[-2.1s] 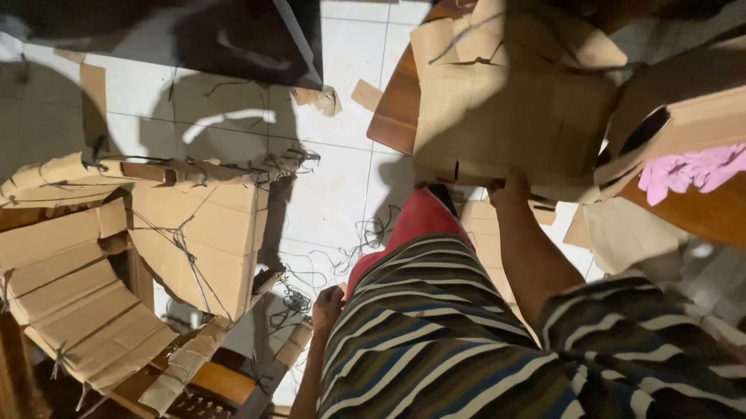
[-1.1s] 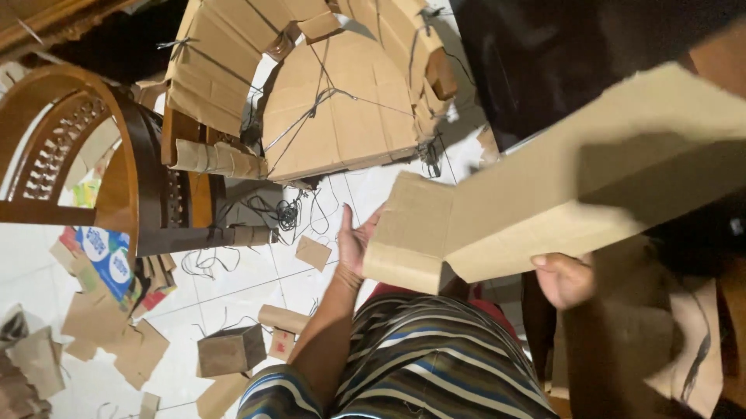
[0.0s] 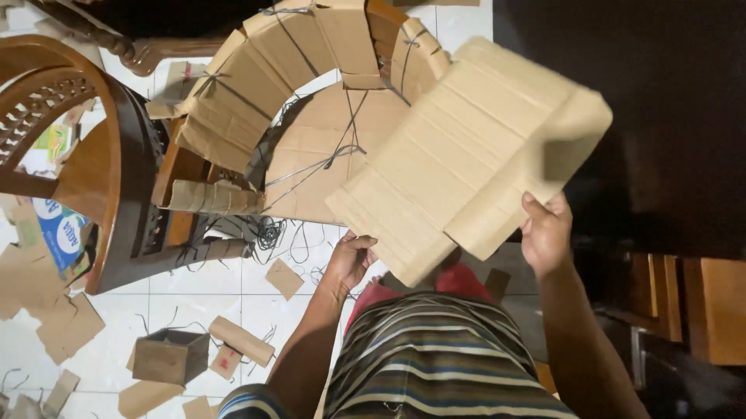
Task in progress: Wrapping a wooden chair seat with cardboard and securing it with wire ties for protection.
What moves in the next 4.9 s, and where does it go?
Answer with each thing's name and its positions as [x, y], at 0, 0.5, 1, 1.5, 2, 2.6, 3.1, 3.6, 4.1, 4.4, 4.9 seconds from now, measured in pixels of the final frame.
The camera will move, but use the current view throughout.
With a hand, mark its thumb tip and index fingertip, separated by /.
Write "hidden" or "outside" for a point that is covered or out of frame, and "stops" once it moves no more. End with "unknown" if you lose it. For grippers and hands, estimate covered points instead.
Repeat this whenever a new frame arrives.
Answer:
folded brown cardboard sheet: [469, 161] [481, 73] [450, 52] [418, 91] [426, 103] [428, 56] [422, 72] [416, 64] [419, 60] [400, 28] [406, 43]
left hand: [373, 241]/[371, 226] [408, 226]/[404, 221] [396, 224]/[397, 221] [439, 174]/[427, 180] [476, 177]/[459, 179] [464, 74]/[429, 94] [472, 88]/[429, 94] [450, 56]/[428, 94] [423, 79]/[427, 113] [424, 41]/[423, 87] [453, 48]/[421, 78]
right hand: [529, 200]/[537, 185] [525, 34]/[520, 13] outside [420, 43]/[403, 26] [437, 60]/[439, 47] [445, 40]/[444, 31] [450, 41]/[452, 7] [386, 24]/outside [407, 5]/outside outside outside

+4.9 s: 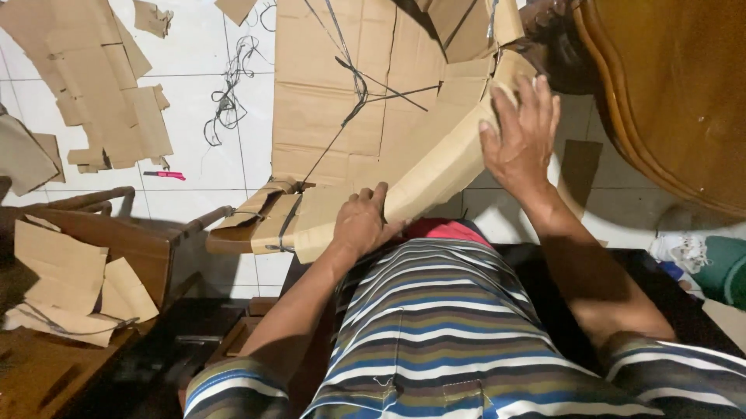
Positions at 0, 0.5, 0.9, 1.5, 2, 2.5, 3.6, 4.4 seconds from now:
folded brown cardboard sheet: [408, 175] [400, 176] [395, 163] [407, 182] [407, 175] [418, 173] [390, 197] [387, 203]
left hand: [403, 225]/[383, 186] [384, 238]/[368, 202] [380, 192]/[371, 186] [420, 151]/[409, 159] [450, 127]/[447, 122] [440, 120]/[445, 143] [450, 133]/[444, 137] [447, 139]/[446, 141]
right hand: [487, 120]/[494, 90] [431, 164]/[441, 151] [422, 176]/[430, 163] [423, 173]/[428, 165] [422, 169]/[427, 160] [420, 166]/[426, 164] outside outside

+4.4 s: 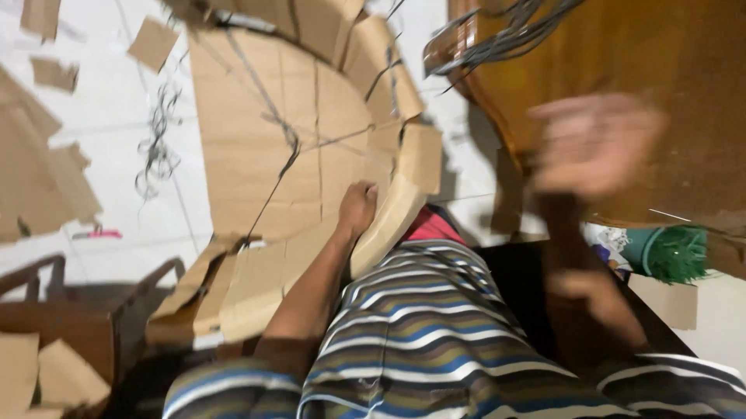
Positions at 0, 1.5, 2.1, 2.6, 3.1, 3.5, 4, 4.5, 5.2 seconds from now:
folded brown cardboard sheet: [326, 256] [351, 247] [355, 241] [347, 244] [319, 250] [314, 255] [309, 263] [305, 267] [312, 269]
dark gray plastic tie: [597, 122] [393, 221] [381, 231] [382, 222] [405, 210] [412, 224] [408, 226] [405, 207] [391, 193]
left hand: [373, 189]/[374, 188] [367, 169]/[364, 184] [375, 154]/[375, 178] [373, 160]/[368, 176] [403, 232]/[412, 209] [403, 224]/[401, 222] [407, 215]/[408, 213] [403, 212]/[404, 216] [394, 198]/[396, 206]
right hand: [612, 129]/[614, 104] [430, 230]/[423, 239] [401, 211]/[396, 210] [411, 214]/[406, 219] [415, 212]/[412, 224] [424, 219]/[422, 232] [419, 222]/[416, 238] [415, 212]/[416, 199] [399, 221]/[398, 216]

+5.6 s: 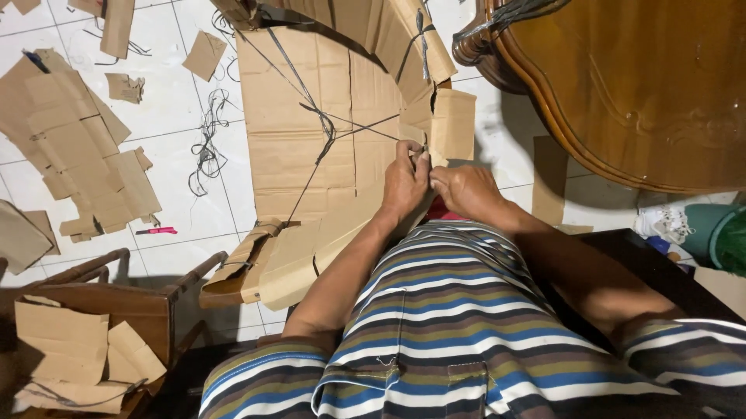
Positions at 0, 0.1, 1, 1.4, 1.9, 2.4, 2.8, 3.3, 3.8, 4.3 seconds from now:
dark gray plastic tie: [425, 157] [425, 162] [430, 175] [445, 175] [449, 161] [448, 165] [439, 160] [434, 162] [432, 176] [430, 171]
left hand: [423, 155]/[417, 149] [419, 162]/[414, 154] [415, 170]/[409, 177] [437, 159]/[440, 165] [448, 174]/[447, 176] [448, 171]/[449, 173] [436, 164]/[434, 166] [435, 181]/[423, 148] [426, 177]/[429, 176] [436, 179]/[433, 179]
right hand: [435, 183]/[434, 182] [433, 184]/[430, 187] [453, 182]/[451, 185] [457, 179]/[453, 182] [465, 156]/[448, 141] [451, 171]/[449, 166] [444, 176]/[445, 168] [440, 177]/[438, 178] [438, 177]/[436, 181] [440, 171]/[439, 174]

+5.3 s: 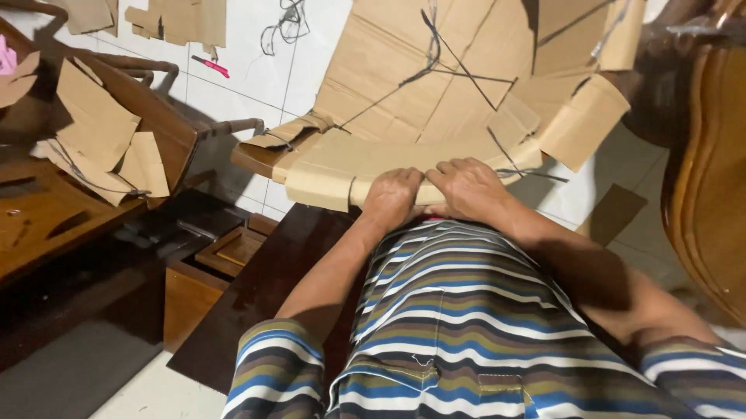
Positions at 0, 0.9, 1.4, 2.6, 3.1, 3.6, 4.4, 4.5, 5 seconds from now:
folded brown cardboard sheet: [414, 163] [392, 159] [398, 145] [407, 165] [406, 166] [408, 170] [419, 163] [419, 163] [435, 175]
dark gray plastic tie: hidden hidden hidden outside outside [728, 150] [333, 193] [335, 192] [343, 181]
left hand: [430, 209]/[419, 180] [349, 163]/[356, 162] [340, 194]/[346, 163] [347, 206]/[349, 165] [351, 205]/[351, 165] [353, 206]/[355, 165] [348, 168]/[351, 158] [350, 166]/[352, 157] [376, 148]/[372, 142]
right hand: [432, 211]/[431, 178] [373, 211]/[375, 176] [350, 175]/[362, 159] outside outside outside [337, 220]/[338, 214] [339, 223]/[340, 217] [352, 243]/[350, 237]

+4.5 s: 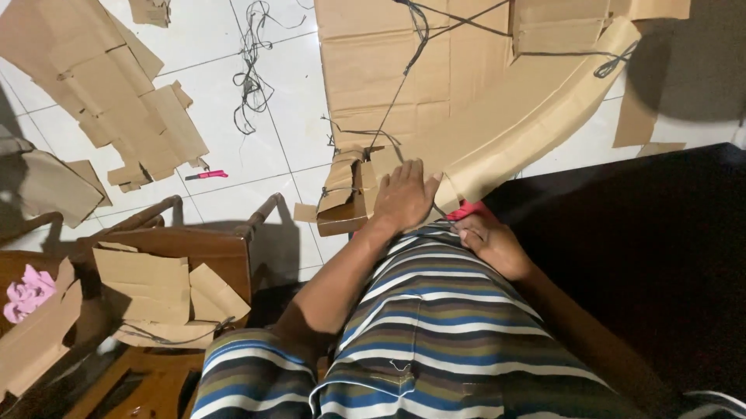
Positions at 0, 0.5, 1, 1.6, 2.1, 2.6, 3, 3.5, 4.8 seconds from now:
folded brown cardboard sheet: [507, 126] [504, 134] [482, 150] [417, 114] [428, 111] [473, 138] [515, 148] [507, 152] [507, 162]
dark gray plastic tie: [434, 206] [423, 194] [404, 198] [343, 201] [354, 194] [378, 210] [431, 221] [439, 219] [455, 202]
left hand: [439, 172]/[423, 166] [434, 144]/[417, 144] [437, 131]/[415, 147] [433, 144]/[417, 151] [441, 139]/[427, 135] [445, 158]/[437, 145] [445, 216]/[446, 186] [434, 220]/[444, 218] [462, 164]/[462, 167]
right hand: [459, 232]/[451, 226] [474, 243]/[467, 239] [452, 255]/[450, 248] [431, 213]/[442, 197] [465, 154]/[468, 137] [441, 168]/[444, 163] [419, 222]/[416, 227] [436, 224]/[434, 221] [470, 232]/[465, 238]

